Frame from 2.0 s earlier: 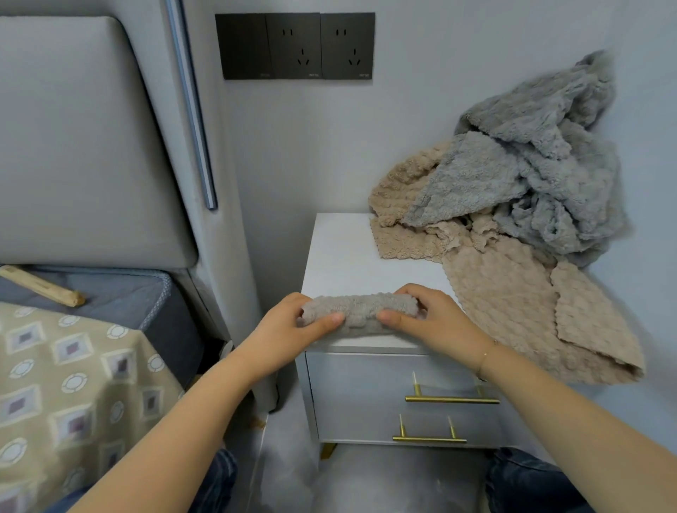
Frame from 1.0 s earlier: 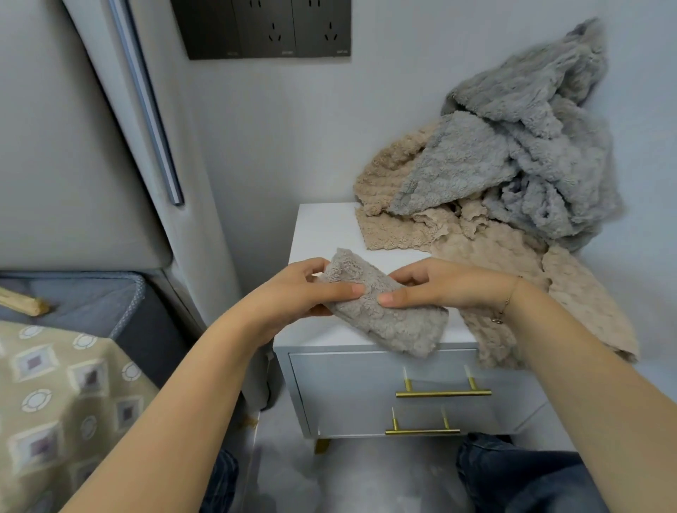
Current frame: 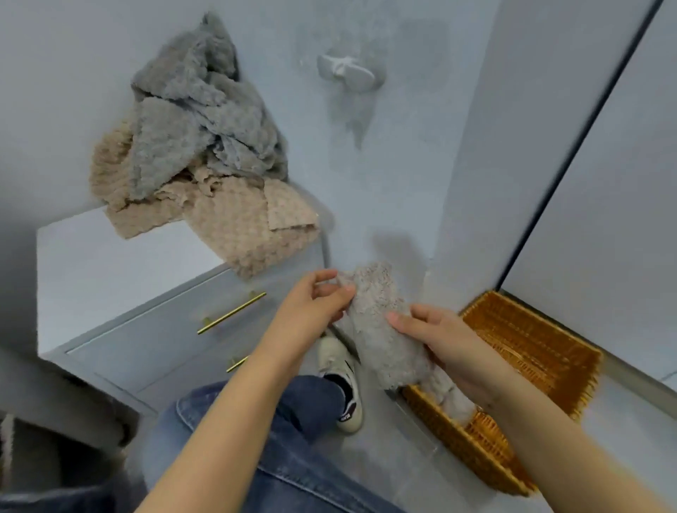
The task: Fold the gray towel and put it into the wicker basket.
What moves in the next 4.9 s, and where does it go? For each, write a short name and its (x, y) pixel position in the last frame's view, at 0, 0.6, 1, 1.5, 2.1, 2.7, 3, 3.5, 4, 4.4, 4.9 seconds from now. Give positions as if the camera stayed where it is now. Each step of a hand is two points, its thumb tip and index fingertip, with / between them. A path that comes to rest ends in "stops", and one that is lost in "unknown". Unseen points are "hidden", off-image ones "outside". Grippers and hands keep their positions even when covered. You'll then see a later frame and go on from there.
folded gray towel: (383, 326) (524, 389) (502, 417) (482, 425) (482, 423) (479, 395) hidden hidden hidden hidden hidden
gray textured towel: (164, 143) (164, 143) (164, 143) (164, 143) (164, 143) (164, 143) (164, 143) (164, 143) (149, 142) (160, 148) (117, 160)
left hand: (353, 287)/(341, 276) (452, 361)/(457, 353) (437, 402)/(439, 387) (434, 406)/(437, 398) (434, 404)/(438, 396) (430, 355)/(431, 353) (362, 285)/(372, 278) (165, 226)/(173, 213) (74, 235)/(74, 220) (63, 228)/(62, 212) (26, 201)/(48, 206)
right hand: (385, 315)/(376, 318) (528, 389)/(521, 391) (503, 417)/(509, 429) (481, 426)/(483, 437) (471, 433)/(482, 441) (463, 368)/(455, 367) (400, 312)/(386, 310) (231, 217)/(220, 219) (147, 168)/(135, 151) (152, 141)/(150, 138) (101, 151)/(92, 145)

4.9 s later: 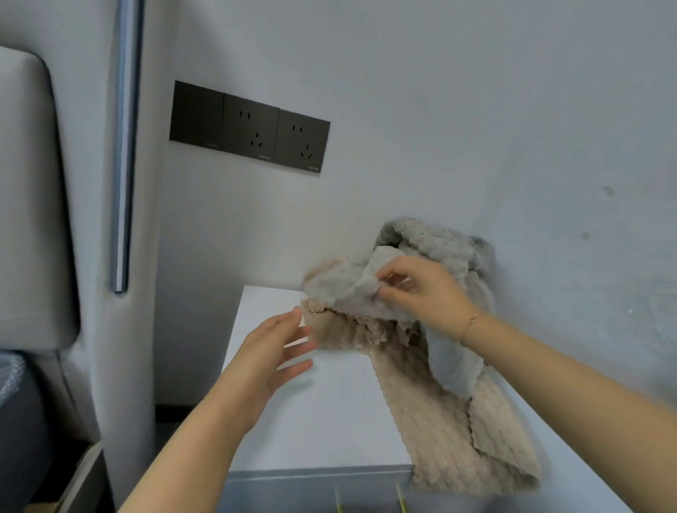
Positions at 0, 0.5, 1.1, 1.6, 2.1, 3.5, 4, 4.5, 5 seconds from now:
gray textured towel: (365, 286) (370, 315) (400, 324) (374, 363) (312, 393) (291, 436) (287, 422) (284, 424) (248, 436)
gray textured towel: hidden hidden (455, 266) (436, 301) stops
crumpled gray towel: (434, 241) (434, 241) (469, 207) (462, 253) stops
crumpled gray towel: (457, 349) (449, 361) (478, 351) stops
left hand: (303, 311)/(309, 316) (384, 343)/(347, 304) (354, 328)/(357, 332) (320, 344)/(322, 351) (227, 401)/(246, 398) (215, 400)/(214, 406) (210, 371)/(188, 395) (251, 372)/(250, 354) (210, 424)/(185, 429)
right hand: (378, 288)/(373, 279) (417, 341)/(405, 276) (497, 225)/(492, 210) (445, 272)/(437, 260) (374, 429)/(367, 380) (350, 400)/(351, 394) (344, 379)/(378, 391) (353, 408)/(353, 409) (285, 424)/(287, 378)

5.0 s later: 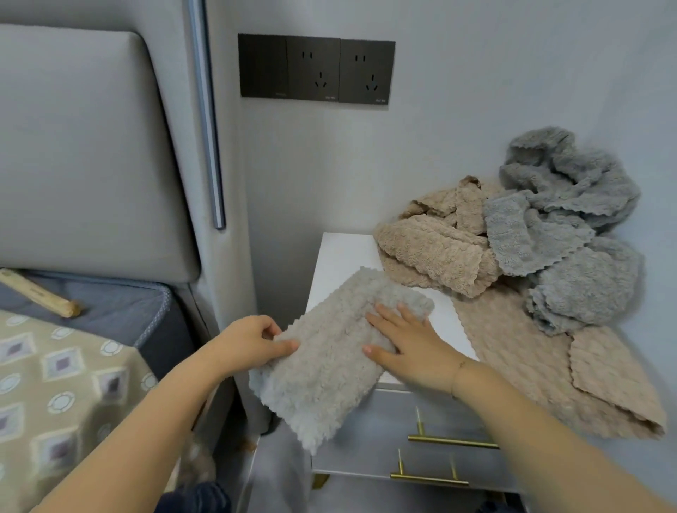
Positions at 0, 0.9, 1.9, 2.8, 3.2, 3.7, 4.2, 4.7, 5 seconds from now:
gray textured towel: (333, 354) (345, 334) (341, 335) (347, 330) (345, 320) (343, 318) (347, 320) (352, 331) (352, 330)
left hand: (301, 340)/(282, 344) (291, 339)/(282, 332) (294, 354)/(283, 351) (316, 377)/(318, 371) (320, 345)/(307, 348) (312, 336)/(299, 312) (316, 383)/(315, 331) (317, 377)/(319, 372) (318, 354)/(277, 376)
right hand: (364, 345)/(364, 308) (384, 346)/(382, 308) (386, 403)/(355, 365) (380, 380)/(379, 377) (381, 344)/(410, 365) (380, 342)/(381, 326) (377, 393)/(376, 339) (387, 381)/(394, 364) (388, 355)/(414, 373)

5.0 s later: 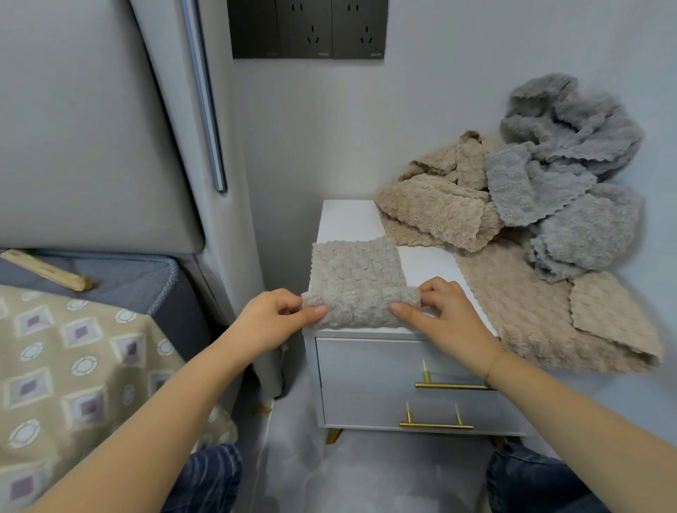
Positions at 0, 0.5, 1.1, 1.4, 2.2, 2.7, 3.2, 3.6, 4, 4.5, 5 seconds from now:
gray textured towel: (358, 286) (357, 281) (358, 281) (361, 284) (363, 287) (360, 283) (362, 282) (366, 302) (358, 281) (362, 279) (384, 275)
left hand: (326, 309)/(288, 333) (327, 294)/(294, 319) (334, 311)/(331, 275) (344, 340)/(343, 284) (336, 280)/(316, 308) (326, 267)/(314, 262) (350, 315)/(346, 272) (340, 328)/(337, 292) (335, 264)/(312, 286) (343, 264)/(332, 276) (371, 271)/(369, 273)
right hand: (394, 306)/(419, 322) (389, 294)/(414, 302) (388, 319)/(384, 286) (387, 341)/(385, 290) (400, 287)/(432, 312) (387, 271)/(396, 265) (378, 312)/(378, 271) (388, 312)/(396, 294) (374, 257)/(395, 277) (378, 268)/(379, 275) (403, 260)/(437, 261)

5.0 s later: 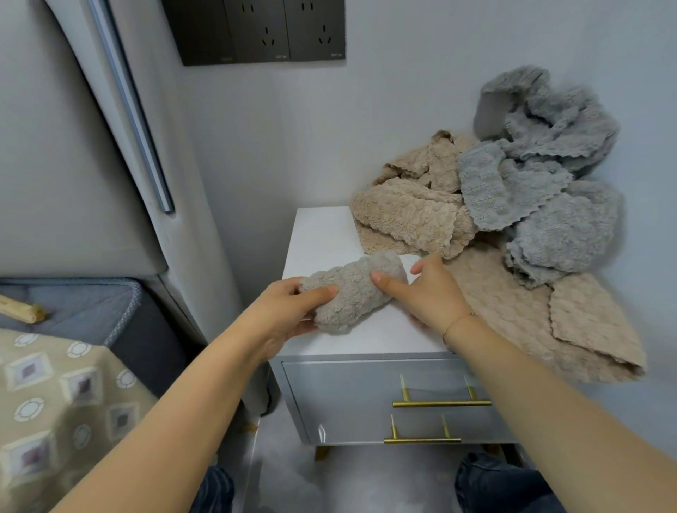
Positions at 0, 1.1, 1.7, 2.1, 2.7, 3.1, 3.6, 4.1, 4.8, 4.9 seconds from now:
gray textured towel: (352, 291) outside outside outside outside outside outside outside outside outside
left hand: (336, 289)/(337, 289) outside outside outside outside outside outside outside outside outside
right hand: (371, 274)/(410, 271) outside outside outside outside outside outside outside outside outside

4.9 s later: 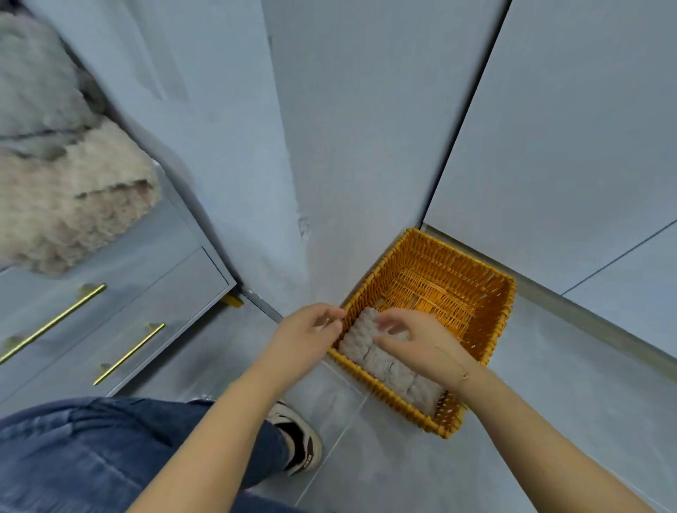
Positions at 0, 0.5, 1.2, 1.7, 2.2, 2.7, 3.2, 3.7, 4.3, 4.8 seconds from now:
crumpled gray towel: (42, 85) (42, 85) (42, 85) (42, 85) (42, 85) (42, 85) (36, 144) (39, 100) outside outside
left hand: (340, 319)/(350, 311) outside outside outside outside outside outside outside outside outside
right hand: (374, 333)/(368, 317) (47, 257)/(44, 237) outside outside outside outside outside (31, 144)/outside outside outside

